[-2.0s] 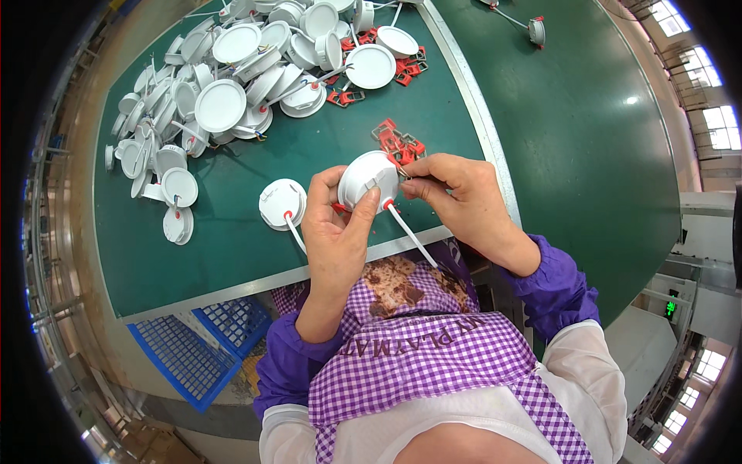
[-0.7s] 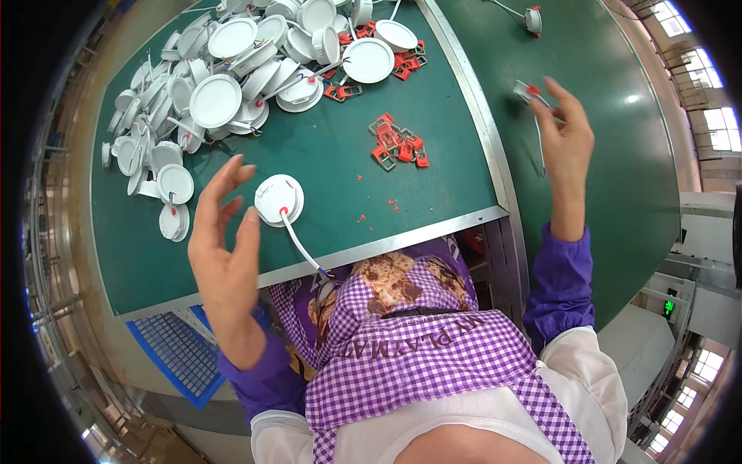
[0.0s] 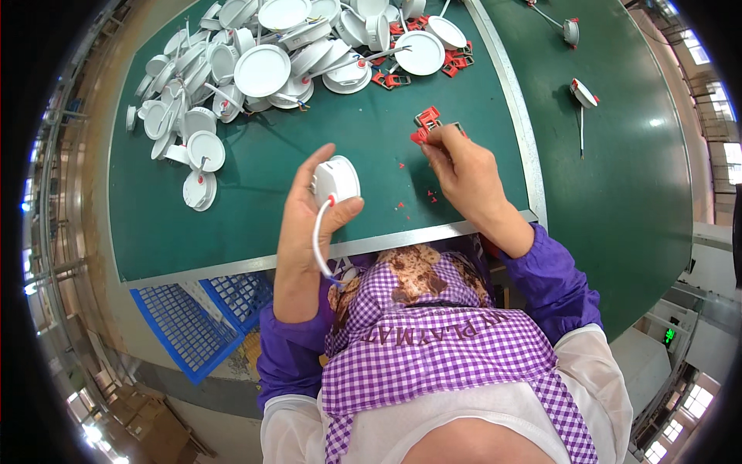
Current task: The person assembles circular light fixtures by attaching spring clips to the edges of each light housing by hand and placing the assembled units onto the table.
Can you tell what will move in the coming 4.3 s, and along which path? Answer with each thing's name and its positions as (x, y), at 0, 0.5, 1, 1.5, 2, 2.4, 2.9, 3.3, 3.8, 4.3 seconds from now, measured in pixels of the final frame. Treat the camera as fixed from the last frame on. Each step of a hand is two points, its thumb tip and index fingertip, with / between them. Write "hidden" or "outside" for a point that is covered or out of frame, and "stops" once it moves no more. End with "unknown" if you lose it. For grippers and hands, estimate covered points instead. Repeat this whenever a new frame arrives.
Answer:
white round light fixture: (336, 182) (371, 184) (379, 184) (391, 191) (403, 214) (372, 199) (381, 172) (377, 173) (394, 190) (415, 188)
red spring clip: (421, 136) (407, 152) (397, 161) (410, 167) (399, 199) (379, 200) (353, 202) (351, 200) (361, 217) hidden
red spring clip: hidden hidden hidden hidden (465, 149) (465, 149) (405, 155) (403, 157) (413, 168) (429, 164)
left hand: (362, 200)/(332, 149) (399, 198)/(361, 162) (398, 189)/(376, 165) (407, 199)/(392, 172) (411, 221)/(401, 189) (336, 183)/(342, 172) (387, 186)/(368, 172) (388, 186)/(373, 165) (399, 205)/(386, 188) (416, 215)/(398, 179)
right hand: (422, 153)/(431, 147) (415, 158)/(419, 152) (421, 183)/(415, 172) (420, 189)/(419, 153) (434, 196)/(429, 164) (460, 133)/(459, 118) (418, 162)/(421, 150) (416, 175)/(415, 164) (414, 187)/(415, 159) (437, 175)/(433, 152)

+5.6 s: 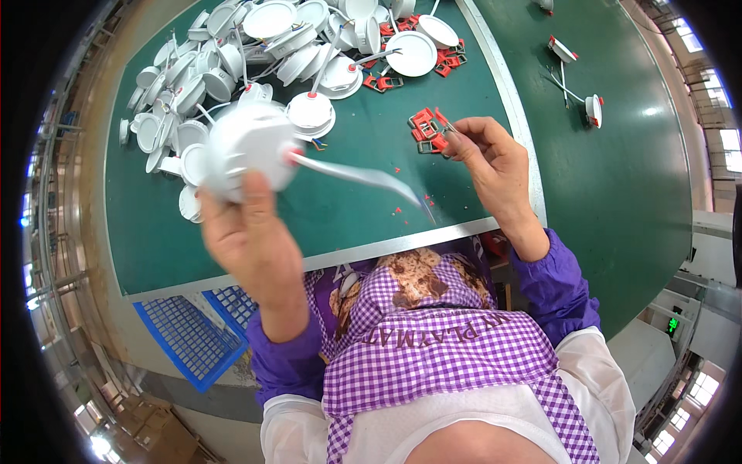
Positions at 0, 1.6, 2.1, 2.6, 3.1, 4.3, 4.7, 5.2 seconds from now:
white round light fixture: (250, 151) (402, 214) (380, 211) (385, 189) (378, 182) (424, 190) (414, 211) (435, 221)
red spring clip: (444, 122) (419, 185) (357, 186) (353, 194) (350, 203) (385, 212) hidden hidden
red spring clip: hidden hidden (426, 144) (413, 166) (405, 165) (445, 172) (416, 200) (421, 214)
left hand: (248, 174)/(232, 146) (410, 230)/(399, 202) (368, 200)/(353, 180) (375, 188)/(364, 175) (383, 191)/(361, 172) (425, 212)/(411, 187) (431, 232)/(409, 203) (427, 241)/(414, 215)
right hand: (452, 137)/(451, 129) (425, 203)/(420, 163) (432, 142)/(449, 124) (426, 166)/(427, 158) (419, 187)/(415, 175) (441, 192)/(439, 162) (433, 217)/(419, 180) (424, 206)/(423, 203)

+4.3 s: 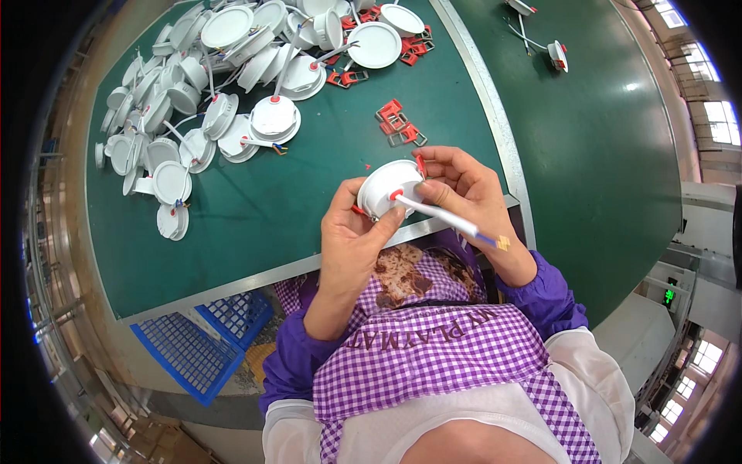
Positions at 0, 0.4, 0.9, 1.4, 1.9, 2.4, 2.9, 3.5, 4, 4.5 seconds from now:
white round light fixture: (390, 191) (379, 217) (402, 226) (534, 74) (515, 36) stops
white round light fixture: (275, 118) (275, 118) (275, 118) (275, 118) (295, 132) (330, 168) (332, 173) (340, 182) (364, 217) (347, 213)
red spring clip: (421, 166) (390, 199) (396, 212) (549, 86) hidden hidden hidden hidden hidden hidden
red spring clip: hidden hidden hidden hidden (391, 129) (380, 128) (357, 150) (366, 153) (390, 188) hidden
left hand: (402, 209)/(386, 184) (409, 230)/(385, 201) (405, 240)/(390, 213) (302, 140)/(270, 100) (311, 141)/(259, 108) (345, 169)/(312, 139) (347, 173)/(318, 156) (357, 187)/(335, 164) (376, 224)/(357, 197) (347, 224)/(331, 191)
right hand: (418, 186)/(414, 156) (409, 214)/(393, 177) (398, 204)/(398, 201) (551, 95)/(545, 94) (398, 129)/(401, 123) (392, 138)/(393, 129) (379, 173)/(372, 154) (381, 176)/(380, 155) (391, 209)/(385, 174) (399, 147)/(392, 139)

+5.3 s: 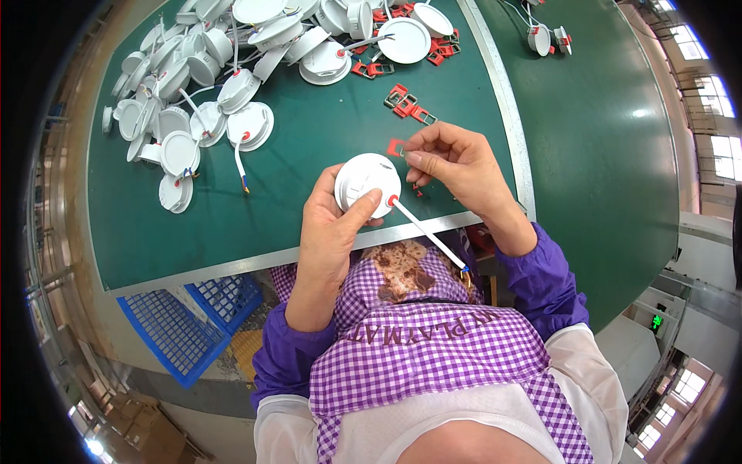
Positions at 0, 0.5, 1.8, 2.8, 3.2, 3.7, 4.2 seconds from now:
white round light fixture: (368, 186) (359, 182) (393, 186) (560, 67) stops
white round light fixture: (325, 63) (325, 63) (325, 63) (325, 62) (323, 112) (317, 157) (354, 162)
red spring clip: (399, 148) (380, 162) (411, 159) hidden hidden hidden hidden
red spring clip: (423, 116) (423, 116) (423, 116) (423, 116) (428, 121) (419, 109) (375, 127)
left hand: (376, 190)/(363, 165) (373, 189)/(359, 165) (404, 195)/(389, 170) (349, 78)/(316, 46) (337, 124)/(300, 84) (354, 180)/(294, 128) (359, 168)/(339, 139)
right hand: (410, 153)/(406, 142) (400, 182)/(393, 166) (417, 169)/(407, 144) (507, 99)/(509, 87) (442, 132)/(437, 122) (423, 120)/(422, 118) (396, 147)/(397, 131)

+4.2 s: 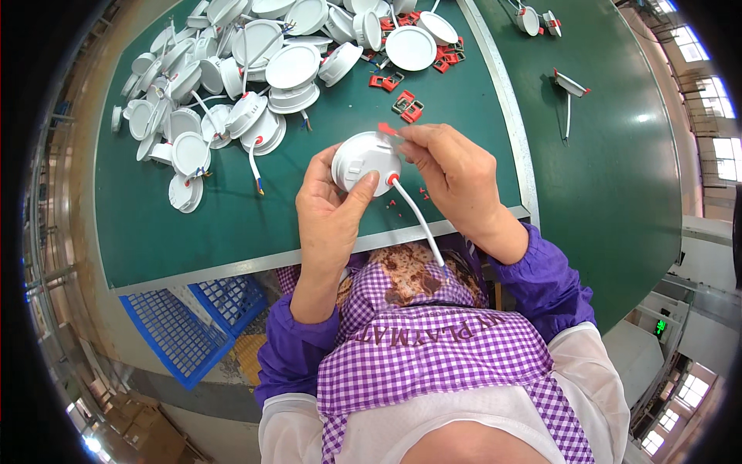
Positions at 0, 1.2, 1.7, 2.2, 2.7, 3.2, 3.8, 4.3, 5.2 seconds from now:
white round light fixture: (366, 164) (369, 151) (382, 162) (397, 164) (378, 187) (356, 176) (357, 159) (354, 163) (352, 179)
red spring clip: (388, 130) (392, 128) (403, 137) (414, 139) (351, 174) hidden hidden hidden hidden
red spring clip: hidden hidden hidden hidden hidden (408, 99) (380, 140) (384, 139) (394, 181)
left hand: (371, 169)/(352, 141) (384, 158)/(364, 139) (393, 171)/(379, 149) (405, 174)/(390, 157) (374, 188)/(362, 162) (339, 173)/(345, 159) (374, 167)/(351, 159) (376, 170)/(360, 157) (399, 208)/(376, 186)
right hand: (407, 150)/(409, 135) (414, 160)/(408, 137) (422, 159)/(415, 144) (412, 155)/(413, 125) (423, 131)/(421, 118) (411, 108)/(410, 99) (405, 164)/(399, 144) (405, 169)/(396, 150) (387, 188)/(378, 169)

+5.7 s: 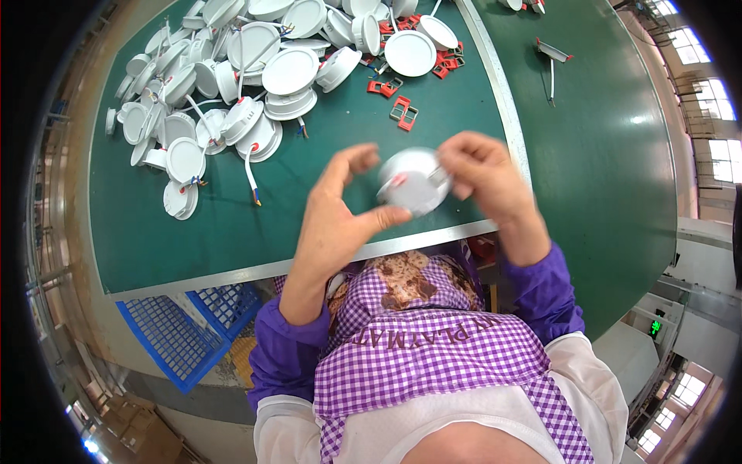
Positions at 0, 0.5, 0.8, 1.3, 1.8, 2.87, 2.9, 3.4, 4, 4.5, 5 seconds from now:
white round light fixture: (413, 181) (579, 91) stops
white round light fixture: (290, 71) (294, 65) (293, 79) (352, 169) (357, 172) (368, 201) (368, 198) (335, 176) (372, 169) stops
red spring clip: (408, 117) (408, 117) (423, 128) (403, 129) (386, 153) (387, 171) (385, 167) (317, 146) (329, 172) (341, 196) hidden
red spring clip: (400, 108) (400, 108) (400, 108) (400, 108) (400, 108) (400, 108) (400, 108) (395, 138) (412, 131) (395, 149) (394, 148)
left hand: (397, 199)/(370, 155) (314, 78)/(296, 46) (323, 81)/(287, 45) (354, 169)/(346, 153) (373, 174)/(357, 158) (387, 187)/(373, 173) (382, 183)/(369, 168) (309, 153)/(310, 150) (371, 185)/(357, 156) (381, 178)/(359, 151) (383, 175)/(359, 151)
right hand: (450, 153)/(445, 153) (447, 113)/(434, 103) (436, 134)/(435, 128) (413, 140)/(414, 132) (399, 174)/(399, 162) (402, 175)/(398, 164) (403, 161)/(399, 152) (397, 144)/(401, 140) (423, 143)/(423, 136) (409, 179)/(402, 161) (412, 173)/(406, 158)

